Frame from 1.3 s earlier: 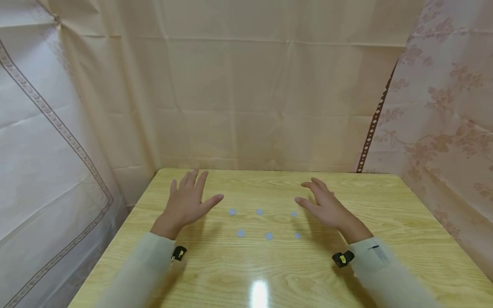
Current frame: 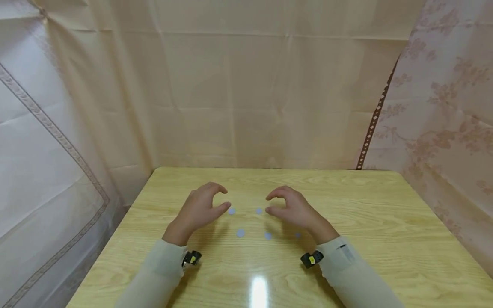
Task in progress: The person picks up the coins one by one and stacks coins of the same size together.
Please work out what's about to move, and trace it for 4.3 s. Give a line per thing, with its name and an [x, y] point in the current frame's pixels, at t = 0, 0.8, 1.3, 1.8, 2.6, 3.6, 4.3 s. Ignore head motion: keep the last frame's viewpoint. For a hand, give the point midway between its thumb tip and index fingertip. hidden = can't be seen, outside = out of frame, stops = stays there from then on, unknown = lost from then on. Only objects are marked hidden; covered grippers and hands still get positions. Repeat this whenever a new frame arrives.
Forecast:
left hand: [230, 199] [236, 211] [238, 218] [239, 224] [240, 232] [244, 233] [248, 235]
right hand: [267, 205] [260, 215] [258, 219] [255, 224] [254, 228] [254, 231] [254, 235]

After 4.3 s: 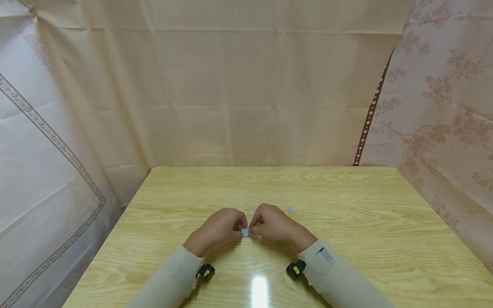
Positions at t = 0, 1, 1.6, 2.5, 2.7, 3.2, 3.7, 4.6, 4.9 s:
large silver coin: [245, 232] [247, 231] [249, 227] [252, 223] [256, 226] [256, 224] [256, 223] [254, 228] [254, 230]
left hand: [245, 233] [244, 235] [247, 229] [252, 224] [253, 226] [256, 226] [256, 224] [254, 230] [254, 232]
right hand: [251, 232] [251, 232] [254, 225] [258, 222] [260, 224] [262, 222] [261, 219] [258, 227] [259, 230]

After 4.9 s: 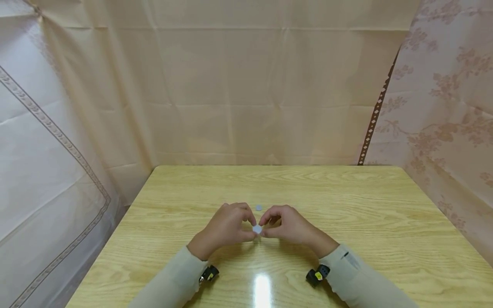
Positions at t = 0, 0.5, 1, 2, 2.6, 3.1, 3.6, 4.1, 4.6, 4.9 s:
large silver coin: [257, 229] [258, 233] [258, 238] [259, 243] stops
left hand: [257, 231] [257, 237] [258, 243] [258, 245] [258, 245] [258, 245] [258, 245] [257, 244] [253, 244] [248, 242]
right hand: [261, 229] [262, 234] [263, 239] [263, 243] stops

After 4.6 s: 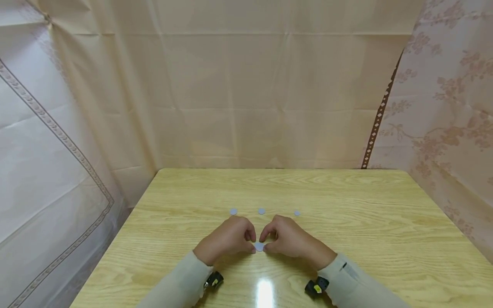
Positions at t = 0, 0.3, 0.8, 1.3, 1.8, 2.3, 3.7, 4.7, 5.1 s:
left hand: [255, 248] [250, 245] [245, 238] [241, 220] [237, 210] [233, 212] [232, 221] stops

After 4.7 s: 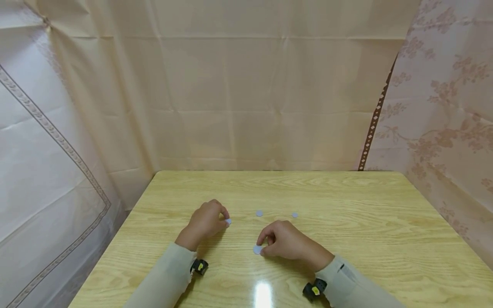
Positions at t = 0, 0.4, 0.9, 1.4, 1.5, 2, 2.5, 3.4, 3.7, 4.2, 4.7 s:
large silver coin: [229, 221] [228, 221] [230, 219] [233, 218] [233, 218] [236, 217] [240, 218] [250, 229] [252, 232] [256, 241] [256, 244]
left hand: [230, 223] [230, 223] [231, 221] [234, 221] [235, 221] [237, 219] [241, 221] [251, 231] [253, 236] [257, 243] [257, 247]

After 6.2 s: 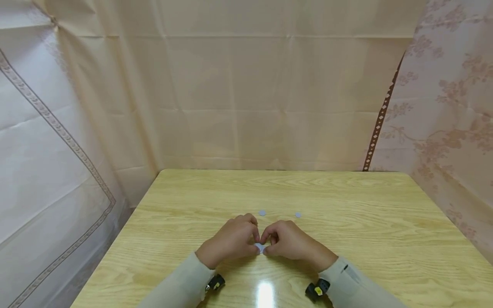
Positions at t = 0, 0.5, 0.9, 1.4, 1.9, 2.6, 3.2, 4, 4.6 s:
large silver coin: [261, 249] [260, 248] [260, 249] [260, 249] [260, 249] [260, 250] [260, 249] [258, 247] [252, 242]
left hand: [259, 248] [254, 249] [255, 250] [257, 250] [257, 250] [258, 250] [259, 251] [254, 249] [249, 244]
right hand: [263, 249] [263, 249] [263, 249] [263, 249] [264, 248] [265, 249] [265, 249] [268, 237] [274, 235]

